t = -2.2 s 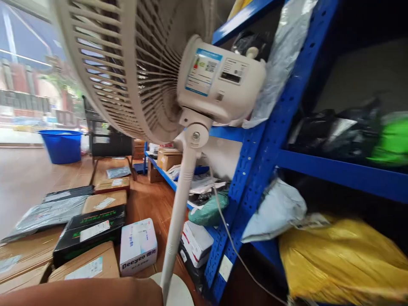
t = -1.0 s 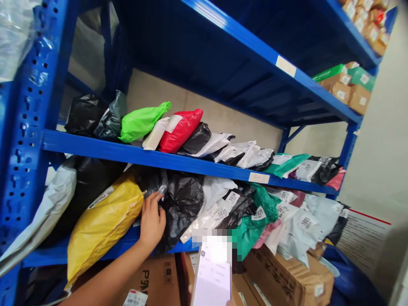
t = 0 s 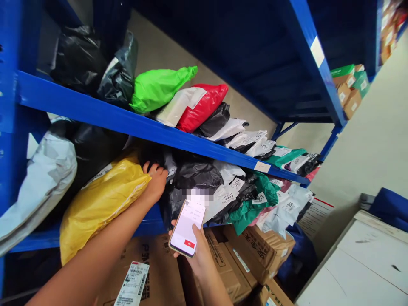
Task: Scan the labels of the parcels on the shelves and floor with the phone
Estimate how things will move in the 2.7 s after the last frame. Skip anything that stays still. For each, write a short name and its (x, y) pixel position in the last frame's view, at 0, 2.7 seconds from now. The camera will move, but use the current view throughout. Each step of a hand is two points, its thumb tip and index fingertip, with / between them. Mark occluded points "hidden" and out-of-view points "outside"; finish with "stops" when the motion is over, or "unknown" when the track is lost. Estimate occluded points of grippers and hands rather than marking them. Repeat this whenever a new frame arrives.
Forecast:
smartphone: (188, 225) (179, 221)
grey-white plastic mailer: (169, 166) (185, 188)
left hand: (164, 175)/(166, 178) (169, 198)/(169, 187)
right hand: (193, 223)/(185, 216) (180, 213)/(177, 204)

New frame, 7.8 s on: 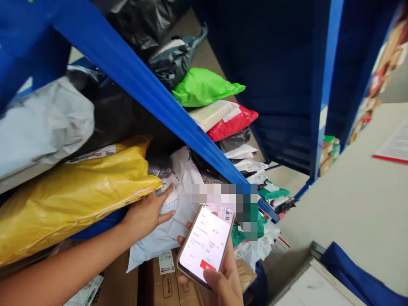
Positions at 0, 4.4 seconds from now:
smartphone: (207, 241) (170, 227)
grey-white plastic mailer: (173, 212) (168, 186)
left hand: (169, 208)/(171, 185) (159, 165)/(159, 164)
right hand: (207, 268)/(218, 224) (155, 258)/(169, 217)

